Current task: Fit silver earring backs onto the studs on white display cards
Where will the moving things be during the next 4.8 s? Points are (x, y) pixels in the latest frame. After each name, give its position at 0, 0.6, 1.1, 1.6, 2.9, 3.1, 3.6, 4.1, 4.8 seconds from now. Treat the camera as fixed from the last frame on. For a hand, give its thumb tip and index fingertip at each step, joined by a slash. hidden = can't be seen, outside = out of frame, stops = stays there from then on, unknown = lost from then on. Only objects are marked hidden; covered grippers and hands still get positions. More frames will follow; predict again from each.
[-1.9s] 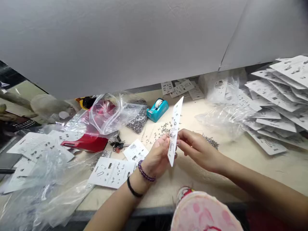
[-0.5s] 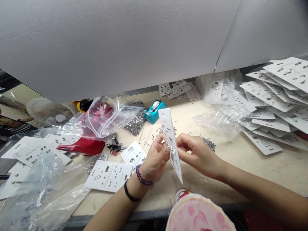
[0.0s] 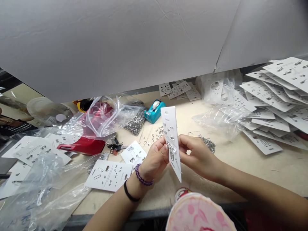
white earring display card: (172, 142) (169, 142) (173, 141) (131, 115) (143, 123) (146, 126) (147, 130) (163, 133) (159, 135)
silver earring back: hidden hidden hidden hidden hidden hidden (174, 132) (167, 140) (164, 142)
left hand: (173, 147)/(176, 144) (170, 150)/(173, 144) (173, 151)/(175, 149) (141, 131)/(137, 125) (150, 137)/(150, 131) (152, 136)/(152, 132) (152, 139)/(155, 133) (167, 145)/(168, 141) (170, 147)/(168, 144)
right hand: (173, 150)/(177, 155) (171, 150)/(171, 153) (174, 151)/(172, 153) (186, 134)/(185, 138) (184, 128)/(181, 130) (182, 128)/(182, 133) (175, 131)/(174, 136) (172, 144)/(166, 142) (170, 143)/(164, 143)

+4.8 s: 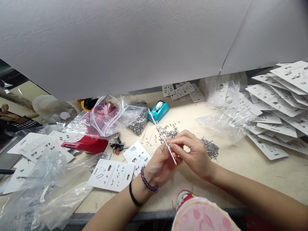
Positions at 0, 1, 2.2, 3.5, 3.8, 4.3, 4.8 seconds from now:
white earring display card: (163, 137) (168, 136) (148, 124) (164, 134) (165, 132) (170, 138) (171, 139)
left hand: (174, 149)/(172, 146) (175, 151)/(173, 144) (157, 141)/(152, 132) (172, 149)/(170, 142) (172, 148)/(172, 144) (175, 150)/(177, 148) (176, 151)/(177, 146)
right hand: (174, 145)/(168, 144) (174, 148)/(172, 151) (186, 148)/(187, 153) (174, 146)/(172, 147) (174, 147)/(173, 148) (177, 149)/(175, 151) (176, 151)/(175, 153)

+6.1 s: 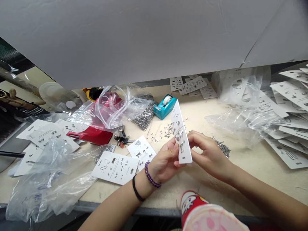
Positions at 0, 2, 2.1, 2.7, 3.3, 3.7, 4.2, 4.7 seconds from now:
white earring display card: (181, 133) outside outside outside stops
white earring display card: (195, 84) (195, 84) (195, 84) (195, 84) (227, 77) (188, 147) (166, 126) (168, 123)
left hand: (185, 149)/(185, 143) (178, 135)/(174, 133) (178, 135)/(174, 133) (176, 137)/(174, 137) (175, 136)/(174, 135) (176, 131)/(189, 134) (161, 127)/(160, 120) (169, 130)/(161, 117)
right hand: (183, 147)/(182, 148) outside outside (197, 107)/(200, 98) (252, 65)/(240, 67) (211, 124)/(205, 125) (184, 139)/(182, 139) (189, 136)/(190, 138)

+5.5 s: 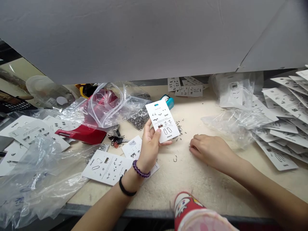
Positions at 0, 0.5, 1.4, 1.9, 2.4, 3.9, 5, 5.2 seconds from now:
white earring display card: (163, 121) (176, 123) (185, 128) (168, 120) (158, 128) (170, 141) (190, 146) (182, 139)
silver earring back: hidden hidden hidden hidden (182, 131) (177, 144) hidden hidden
left hand: (161, 129)/(153, 117) (176, 138)/(168, 120) (183, 144)/(180, 127) (165, 128)/(164, 125) (167, 137)/(163, 130) (176, 146)/(177, 143) (182, 149)/(186, 145) (175, 144)/(177, 138)
right hand: (192, 146)/(195, 149) (189, 141)/(186, 143) (182, 140)/(181, 139) (193, 130)/(190, 131) (182, 132)/(180, 133) (177, 143)/(182, 149) (179, 150)/(179, 153) (193, 133)/(191, 137)

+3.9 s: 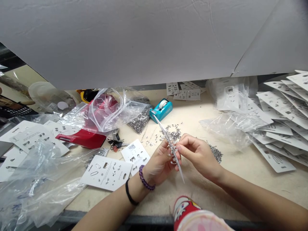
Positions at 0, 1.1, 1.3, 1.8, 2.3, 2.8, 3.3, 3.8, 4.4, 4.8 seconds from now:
white earring display card: (169, 144) (188, 149) (180, 142) (164, 122) (173, 123) (175, 125) (178, 127) (171, 135) (164, 133) (167, 134)
left hand: (175, 149)/(175, 147) (181, 152)/(184, 148) (174, 147)/(176, 141) (163, 133)/(163, 129) (168, 137)/(167, 129) (173, 139)/(170, 130) (175, 141)/(173, 132) (180, 146)/(170, 134) (171, 138)/(167, 135) (173, 140)/(169, 140)
right hand: (176, 146)/(181, 153) (178, 153)/(178, 156) (191, 136)/(190, 140) (198, 135)/(196, 138) (197, 140)/(195, 142) (192, 135)/(189, 136) (189, 136)/(189, 134) (184, 144)/(181, 135) (186, 130)/(182, 130) (182, 130)/(179, 131)

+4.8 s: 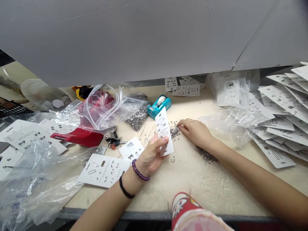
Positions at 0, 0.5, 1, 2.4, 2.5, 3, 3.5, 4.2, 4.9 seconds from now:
white earring display card: (164, 132) (162, 134) (163, 135) (164, 137) (165, 137) (164, 136) (167, 139) (143, 123) (152, 129)
silver earring back: (177, 126) (170, 140) hidden hidden hidden hidden hidden hidden hidden
left hand: (171, 138)/(167, 138) (169, 143)/(171, 139) (171, 146)/(172, 141) (171, 148)/(173, 140) (171, 148)/(174, 141) (171, 145)/(172, 141) (175, 149)/(175, 150) (146, 132)/(147, 126) (152, 137)/(155, 130)
right hand: (180, 126)/(177, 127) (172, 142)/(170, 143) (172, 142)/(169, 146) (172, 146)/(169, 150) (172, 146)/(169, 149) (171, 146)/(168, 148) (172, 153)/(174, 155) (174, 145)/(171, 146) (166, 141)/(165, 146)

